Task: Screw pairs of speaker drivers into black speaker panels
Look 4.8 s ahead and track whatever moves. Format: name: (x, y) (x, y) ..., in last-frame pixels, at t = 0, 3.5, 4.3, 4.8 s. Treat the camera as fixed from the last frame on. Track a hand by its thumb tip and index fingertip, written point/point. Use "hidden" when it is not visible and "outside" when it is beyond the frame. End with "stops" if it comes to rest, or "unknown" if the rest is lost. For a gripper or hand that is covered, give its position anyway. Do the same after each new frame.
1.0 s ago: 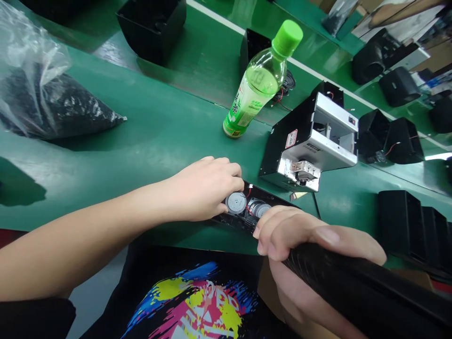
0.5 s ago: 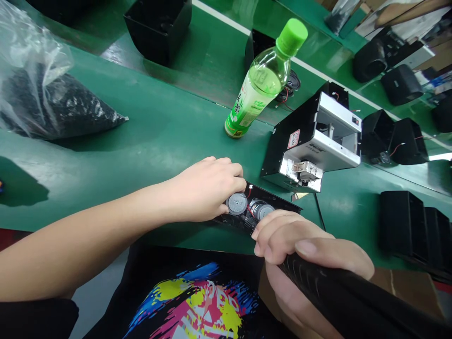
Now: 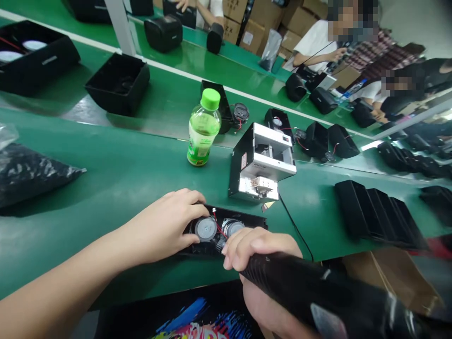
black electric screwdriver: (328, 297) (261, 175) (216, 188) (235, 183)
left hand: (193, 234)/(206, 221) (193, 272)/(212, 190) (192, 276)/(212, 199) (193, 275)/(213, 207)
right hand: (344, 324)/(262, 256) (297, 200)/(252, 150) (237, 162)/(204, 170) unknown

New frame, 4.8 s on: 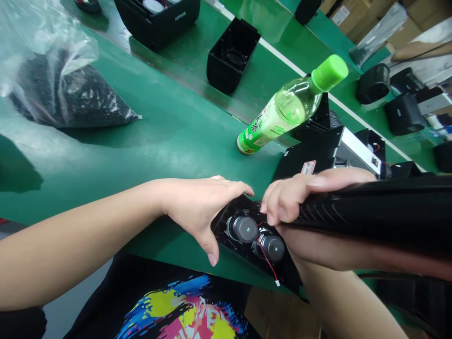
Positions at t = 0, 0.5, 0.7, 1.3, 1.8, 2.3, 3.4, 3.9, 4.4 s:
black electric screwdriver: (416, 227) hidden (426, 211) hidden hidden hidden hidden hidden hidden
left hand: (215, 268)/(254, 206) (216, 257)/(243, 211) (213, 255)/(244, 207) (205, 244)/(240, 197) (210, 269)/(246, 200) (211, 256)/(253, 202) (212, 253)/(250, 208) (211, 254)/(250, 210) (210, 247)/(246, 203)

